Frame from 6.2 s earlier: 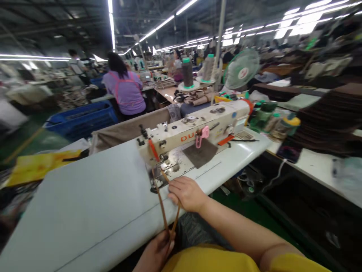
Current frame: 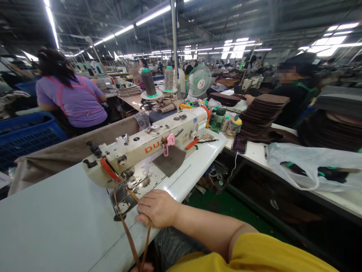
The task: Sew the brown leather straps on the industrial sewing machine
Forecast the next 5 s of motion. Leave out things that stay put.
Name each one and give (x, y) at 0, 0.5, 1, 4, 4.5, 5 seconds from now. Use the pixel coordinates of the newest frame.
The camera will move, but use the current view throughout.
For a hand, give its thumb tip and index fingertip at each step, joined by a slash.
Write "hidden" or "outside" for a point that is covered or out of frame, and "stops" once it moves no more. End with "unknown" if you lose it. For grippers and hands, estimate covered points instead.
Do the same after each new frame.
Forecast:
brown leather strap: (134, 196) (134, 196) (132, 195) (120, 192) (124, 200) (129, 198)

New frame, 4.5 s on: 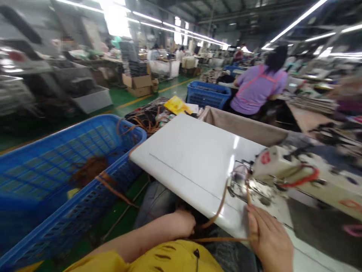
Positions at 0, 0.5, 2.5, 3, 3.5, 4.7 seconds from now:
brown leather strap: (248, 195) (251, 198) (260, 204) (260, 205) (254, 203) (253, 199)
left hand: (196, 239)/(196, 238) (212, 239)/(209, 242) unknown
right hand: (249, 219)/(247, 209) (252, 218)/(248, 209) (246, 219)/(252, 220) (246, 219)/(252, 221) (251, 220)/(251, 217) (255, 219)/(252, 212)

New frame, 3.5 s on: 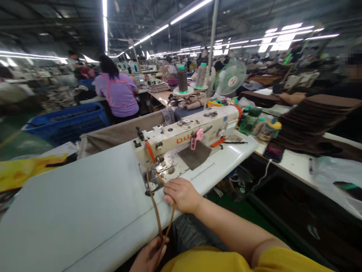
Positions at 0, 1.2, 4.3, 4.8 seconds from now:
left hand: (166, 243)/(169, 245) (168, 247)/(168, 252) unknown

